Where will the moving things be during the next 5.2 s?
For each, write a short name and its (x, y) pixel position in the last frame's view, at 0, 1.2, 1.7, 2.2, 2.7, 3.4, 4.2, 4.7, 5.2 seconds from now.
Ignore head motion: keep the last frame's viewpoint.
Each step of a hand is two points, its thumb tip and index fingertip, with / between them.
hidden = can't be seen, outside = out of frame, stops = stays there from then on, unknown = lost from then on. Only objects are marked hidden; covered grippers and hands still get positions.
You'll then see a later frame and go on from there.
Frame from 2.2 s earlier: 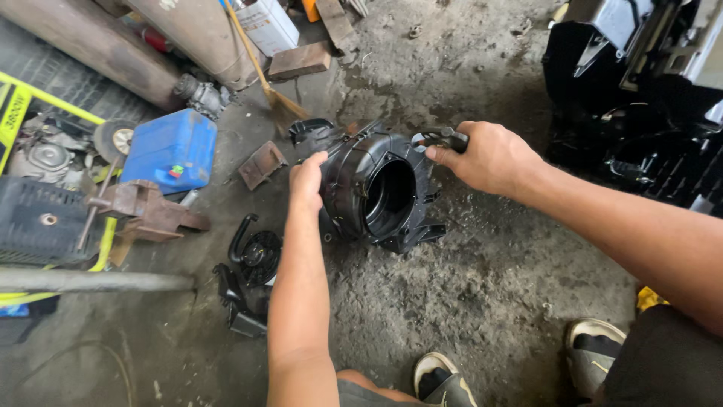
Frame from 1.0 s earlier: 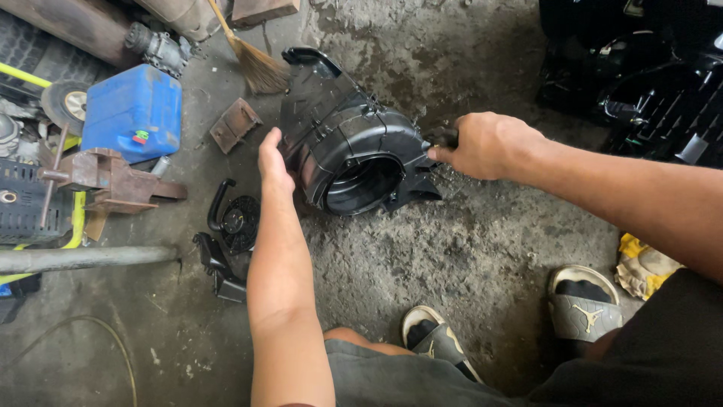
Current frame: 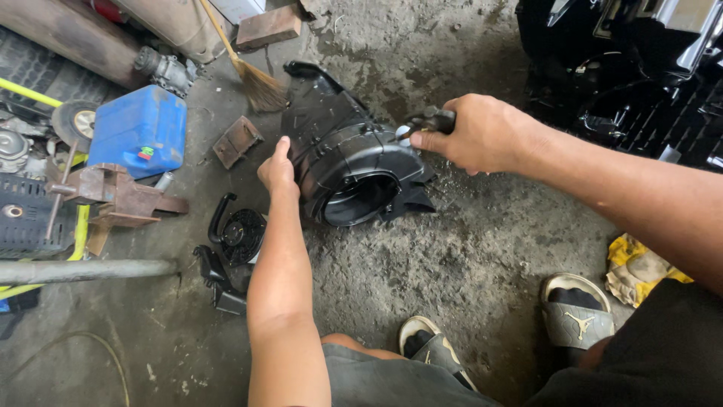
black plastic blower housing: (350, 156) (374, 126) (393, 115) (396, 117) (393, 118) (387, 120) (374, 126) (368, 122) (368, 124)
air blow gun with hose: (433, 121) (434, 97) (437, 79) (456, 39) (517, 6) (497, 31) (489, 72) (480, 93) (477, 120)
left hand: (285, 137)/(290, 153) (318, 103)/(321, 118) (330, 92)/(328, 121) (339, 95)/(333, 121) (335, 98)/(334, 120) (330, 105)/(328, 123) (304, 124)/(302, 141) stops
right hand: (412, 140)/(453, 153) (409, 125)/(451, 129) (416, 104)/(454, 110) (435, 66)/(461, 78) (489, 34)/(524, 56) (469, 59)/(511, 82) (462, 102)/(516, 126) (451, 123)/(523, 148) (448, 153)/(521, 169)

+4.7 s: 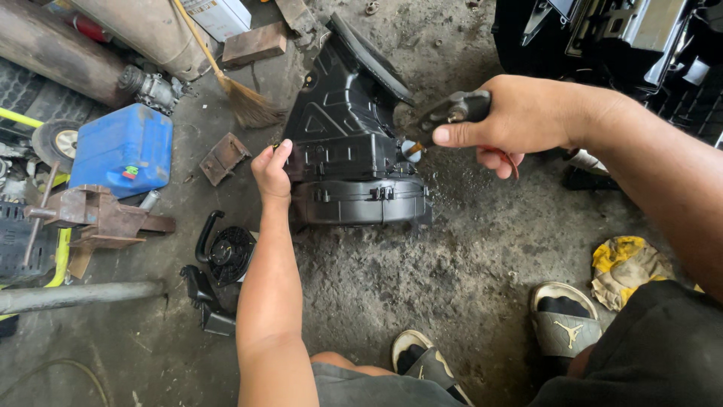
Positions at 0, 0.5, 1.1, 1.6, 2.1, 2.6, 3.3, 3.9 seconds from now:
air blow gun with hose: (454, 111) (453, 135) (450, 131) (451, 116) (448, 102) (449, 103) (447, 111) (458, 105)
right hand: (428, 139)/(495, 161) (427, 166)/(496, 180) (436, 150)/(467, 162) (435, 139)/(469, 156) (428, 120)/(454, 128) (430, 119)/(465, 124) (430, 127)/(465, 129) (442, 119)/(476, 123)

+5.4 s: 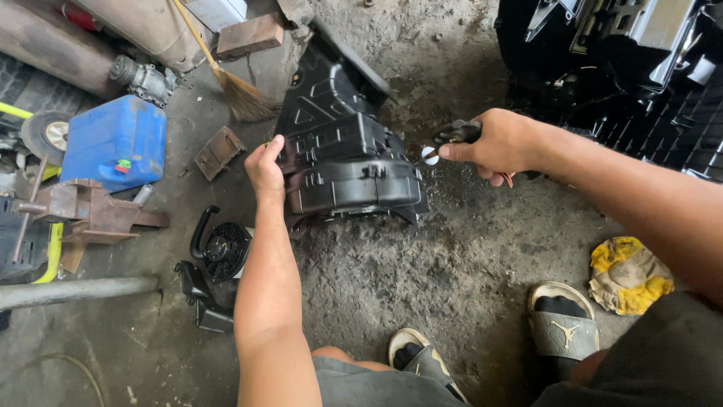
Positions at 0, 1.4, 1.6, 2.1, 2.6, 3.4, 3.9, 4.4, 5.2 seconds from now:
black plastic blower housing: (345, 141) (372, 106) (373, 104) (400, 127) (392, 133) (399, 138) (391, 135) (405, 141) (384, 131)
air blow gun with hose: (459, 132) (453, 146) (463, 127) (456, 116) (451, 128) (459, 127) (446, 153) (460, 121) (458, 96)
left hand: (277, 139)/(282, 150) (370, 74)/(365, 89) (381, 58)/(369, 77) (428, 72)/(406, 71) (415, 170)/(395, 93) (400, 66)/(402, 59) (366, 80)/(360, 64) (350, 111)/(345, 100) (429, 193)/(417, 165)
right hand: (442, 154)/(468, 166) (445, 167)/(470, 165) (448, 153)/(475, 148) (446, 142)/(475, 143) (444, 152)/(478, 145) (439, 155)/(480, 142) (425, 181)/(470, 174) (445, 147)/(487, 139) (442, 117)/(484, 123)

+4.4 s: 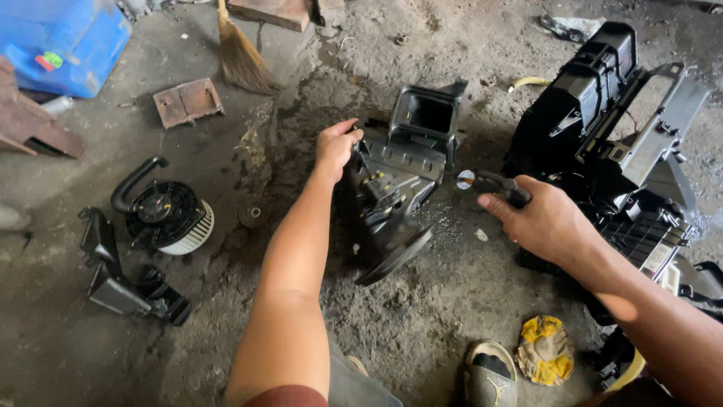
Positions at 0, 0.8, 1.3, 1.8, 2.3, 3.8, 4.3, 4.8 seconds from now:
black plastic blower housing: (398, 181) (405, 166) (371, 147) (374, 128) (374, 128) (355, 133) stops
air blow gun with hose: (499, 187) (492, 166) (484, 182) (460, 185) (448, 171) (433, 191) (418, 226) (416, 216)
left hand: (361, 133)/(356, 121) (427, 236)/(422, 207) (358, 191)/(363, 169) (362, 153)/(360, 123) (368, 156)/(367, 130) (334, 121)/(330, 111) (325, 116)/(321, 112) (344, 120)/(346, 121)
right hand: (483, 203)/(510, 209) (476, 177)/(500, 195) (466, 194)/(490, 214) (447, 197)/(460, 201) (433, 185)/(454, 196) (422, 201)/(440, 207) (412, 241)/(430, 239) (404, 232)/(425, 225)

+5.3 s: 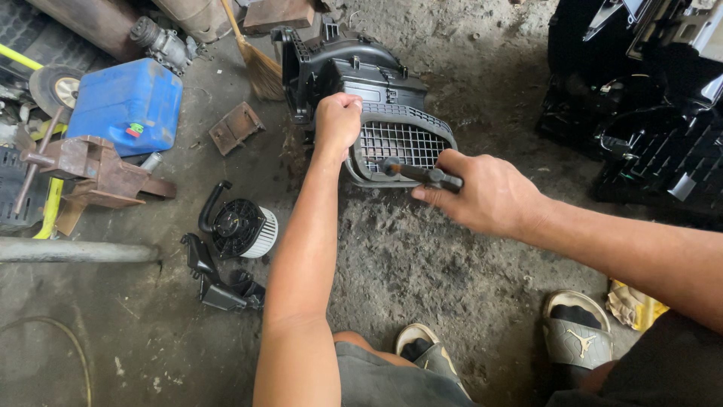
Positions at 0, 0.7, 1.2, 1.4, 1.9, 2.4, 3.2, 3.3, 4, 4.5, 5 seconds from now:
black plastic blower housing: (371, 107) (369, 108) (379, 114) (387, 112) (405, 116) (414, 122) (414, 134) (415, 135) (414, 129) (416, 130) (409, 132)
air blow gun with hose: (429, 175) (452, 166) (493, 128) (486, 129) (486, 149) (505, 132) (488, 148) (487, 146) (452, 167) (479, 159) (499, 131)
left hand: (359, 101)/(362, 100) (357, 103)/(360, 98) (376, 127)/(378, 121) (385, 134)/(387, 127) (414, 158)/(416, 147) (424, 183)/(427, 169) (386, 127)/(388, 119) (387, 127)/(388, 120) (376, 131)/(373, 137) (376, 134)/(373, 138) (380, 137)/(356, 162)
right hand: (420, 197)/(450, 182) (441, 183)/(471, 179) (475, 143)/(507, 145) (472, 146)/(501, 149) (470, 162)/(496, 162) (489, 144)/(516, 149) (470, 164)/(493, 171) (472, 162)/(492, 166) (444, 183)/(469, 175) (463, 177)/(477, 173) (485, 146)/(513, 156)

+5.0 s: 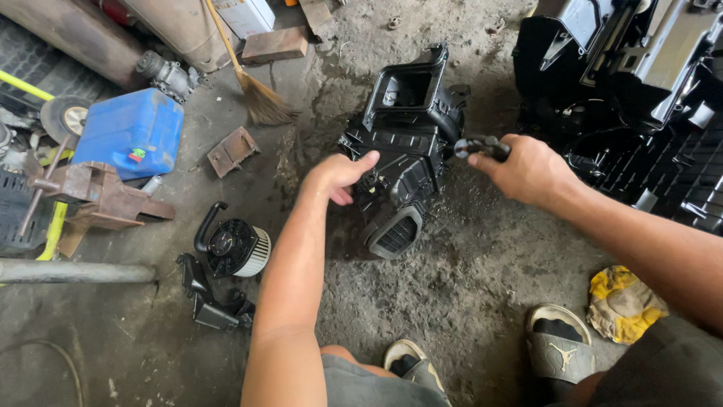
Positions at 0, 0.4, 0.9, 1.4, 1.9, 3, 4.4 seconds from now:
black plastic blower housing: (404, 149) (402, 156) (391, 165) (405, 161) stops
air blow gun with hose: (485, 147) (470, 158) (474, 149) (477, 151) (488, 135) (511, 144) (462, 173)
left hand: (377, 155)/(355, 178) (377, 164)/(360, 167) (365, 162)/(383, 133) (382, 155)/(410, 136) (396, 164)/(409, 135) (381, 147)/(386, 132) (381, 110)/(397, 131)
right hand: (472, 161)/(499, 170) (453, 174)/(472, 178) (452, 166)/(473, 180) (457, 167)/(473, 176) (469, 151)/(488, 167) (488, 163)/(521, 185) (455, 191)/(478, 170)

